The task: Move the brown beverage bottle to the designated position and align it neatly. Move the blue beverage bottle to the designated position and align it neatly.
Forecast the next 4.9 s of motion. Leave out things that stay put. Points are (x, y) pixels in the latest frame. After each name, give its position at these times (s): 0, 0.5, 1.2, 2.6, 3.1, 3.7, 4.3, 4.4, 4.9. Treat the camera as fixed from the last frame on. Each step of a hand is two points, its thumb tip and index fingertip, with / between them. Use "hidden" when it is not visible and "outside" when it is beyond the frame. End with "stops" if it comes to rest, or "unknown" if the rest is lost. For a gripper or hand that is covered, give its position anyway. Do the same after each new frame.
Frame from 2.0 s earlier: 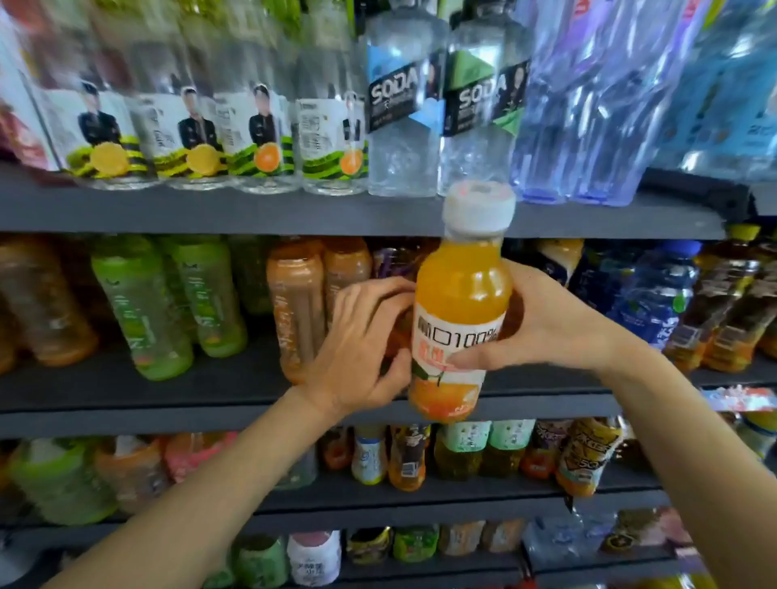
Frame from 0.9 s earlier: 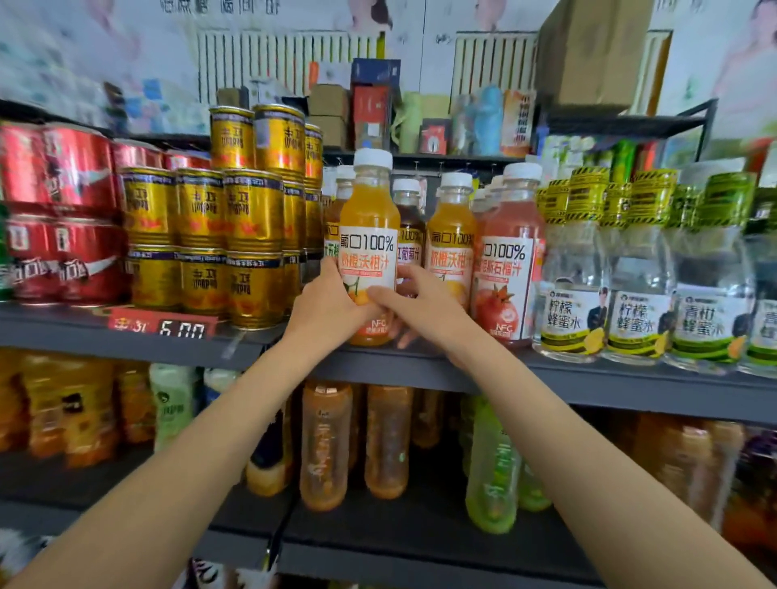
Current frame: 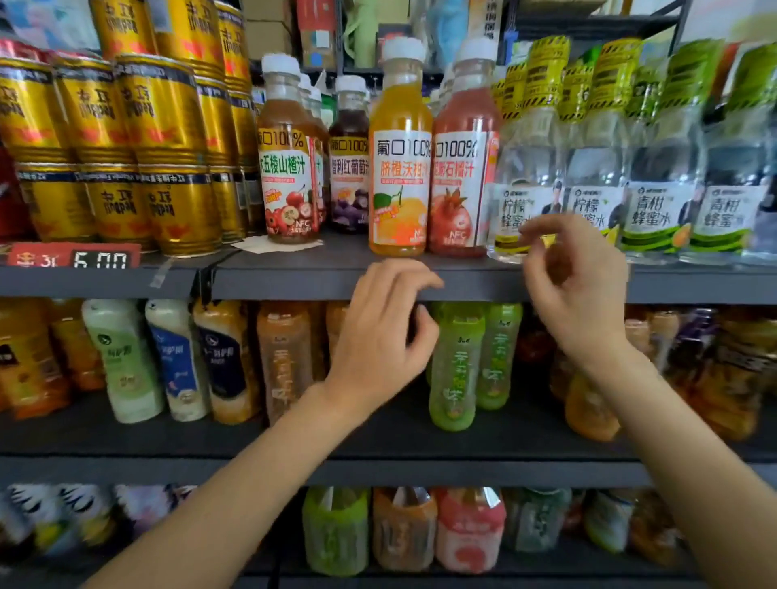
iced tea bottle with yellow cap: (741, 376) (741, 376) (730, 363) (731, 359) (731, 359) (731, 359) (731, 359) (731, 359) (706, 361)
left hand: (420, 300)/(429, 276) (558, 406)/(571, 395) (738, 396)/(693, 362) outside outside outside outside outside/(769, 384) (745, 404)/(680, 382)
right hand: (535, 241)/(522, 234) (670, 411)/(657, 408) (718, 404)/(740, 384) outside outside (775, 378)/(776, 365) outside outside (764, 395)/outside

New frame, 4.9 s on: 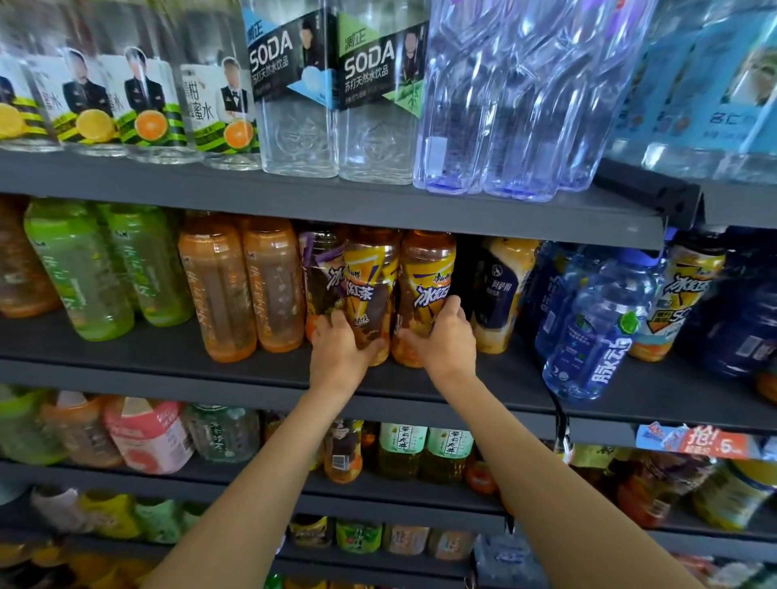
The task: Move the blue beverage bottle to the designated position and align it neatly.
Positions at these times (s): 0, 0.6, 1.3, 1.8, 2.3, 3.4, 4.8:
iced tea bottle with white cap: outside outside outside outside (672, 357) (438, 315) hidden
milk tea bottle with navy label: (501, 294) (501, 294) (501, 294) (501, 294) (501, 294) (514, 310) (110, 330)
left hand: (383, 335)/(339, 311) (374, 332)/(336, 311) (758, 372)/(764, 340) outside (733, 409)/(723, 355) (475, 339)/(429, 301) (142, 389)/(120, 336)
right hand: (401, 328)/(443, 303) (412, 335)/(435, 306) outside outside (753, 402)/(751, 292) (490, 328)/(531, 305) (60, 389)/(111, 312)

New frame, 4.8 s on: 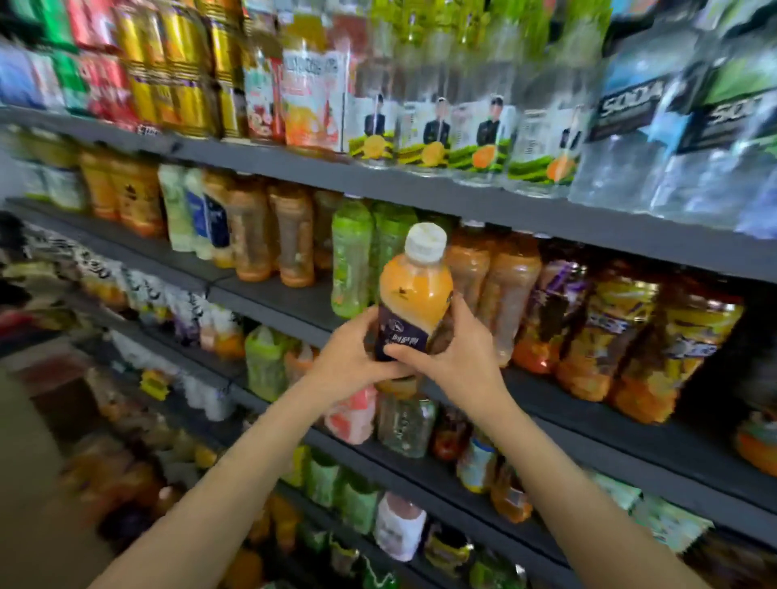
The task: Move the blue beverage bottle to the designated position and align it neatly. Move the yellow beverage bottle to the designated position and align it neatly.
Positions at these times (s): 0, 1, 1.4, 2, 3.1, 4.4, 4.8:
milk tea bottle with navy label: (412, 310) (169, 225) (208, 222) (187, 203) hidden hidden hidden
left hand: (418, 364)/(411, 316) (186, 244)/(177, 230) (204, 244)/(208, 224) (192, 227)/(186, 210) outside outside outside
right hand: (381, 346)/(417, 296) (215, 266)/(223, 255) (202, 247)/(216, 239) (222, 254)/(221, 249) outside outside outside

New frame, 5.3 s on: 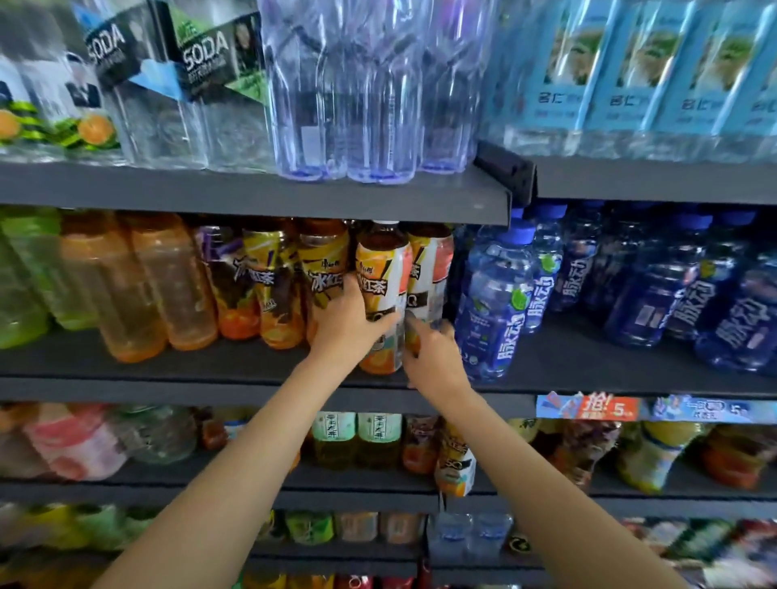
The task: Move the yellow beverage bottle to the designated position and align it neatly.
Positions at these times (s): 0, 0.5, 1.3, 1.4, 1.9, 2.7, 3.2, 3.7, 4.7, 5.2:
iced tea bottle with white cap: (429, 279) (437, 277) (441, 268) stops
iced tea bottle with white cap: (381, 298) (383, 277) (407, 271) (407, 271) (407, 271) (407, 271) (407, 271) (407, 271) hidden hidden
iced tea bottle with white cap: outside outside outside outside outside outside (396, 307) (380, 291) hidden hidden
left hand: (399, 308)/(364, 278) (390, 313)/(363, 286) (590, 312)/(597, 279) (672, 331)/(682, 298) outside outside/(775, 359) (400, 351)/(378, 316) (393, 322)/(368, 294) outside outside
right hand: (405, 343)/(403, 307) (408, 333)/(421, 321) (664, 303)/(648, 295) (739, 321)/(721, 319) outside outside (409, 350)/(419, 283) (435, 318)/(437, 293) outside outside

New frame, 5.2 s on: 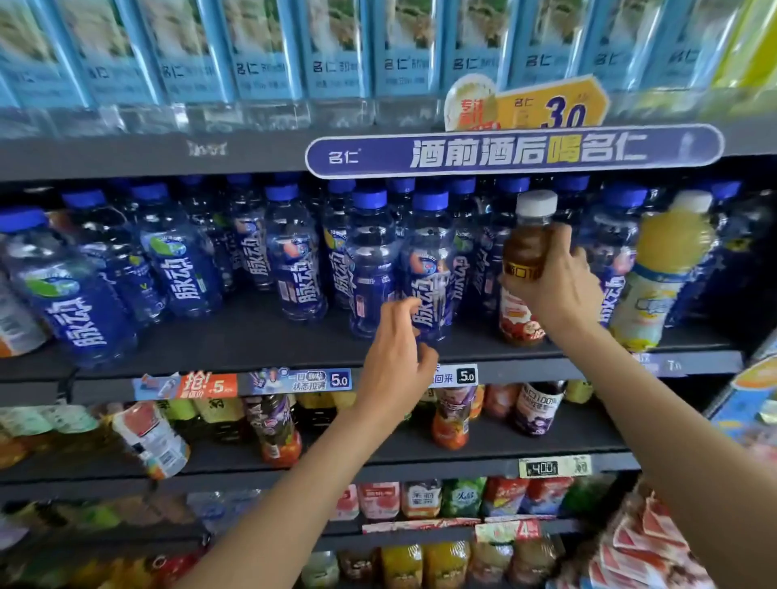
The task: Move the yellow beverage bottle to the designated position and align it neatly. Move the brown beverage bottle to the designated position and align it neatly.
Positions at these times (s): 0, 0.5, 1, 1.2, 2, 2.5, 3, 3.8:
brown hawthorn juice bottle: (528, 267) (304, 252) hidden hidden hidden outside outside hidden
left hand: (425, 338)/(420, 296) (358, 345)/(332, 289) outside outside outside outside outside outside
right hand: (503, 274)/(553, 231) (243, 308)/(271, 168) unknown

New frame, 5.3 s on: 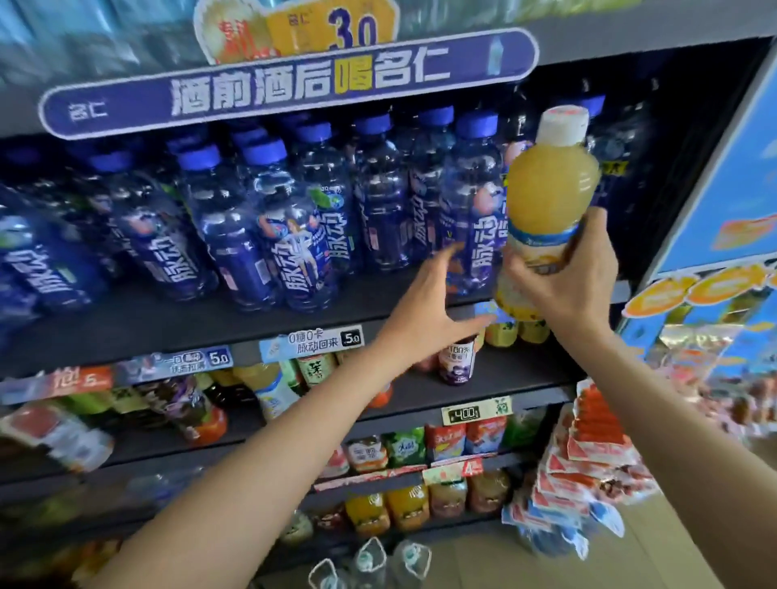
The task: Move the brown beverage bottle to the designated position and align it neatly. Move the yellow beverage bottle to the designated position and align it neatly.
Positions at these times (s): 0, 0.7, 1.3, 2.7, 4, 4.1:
pale yellow drink bottle with white cap: (544, 219) outside outside outside outside outside
left hand: (493, 318)/(463, 245) (68, 382)/(21, 341) outside outside outside outside
right hand: (505, 246)/(554, 225) outside outside outside outside outside

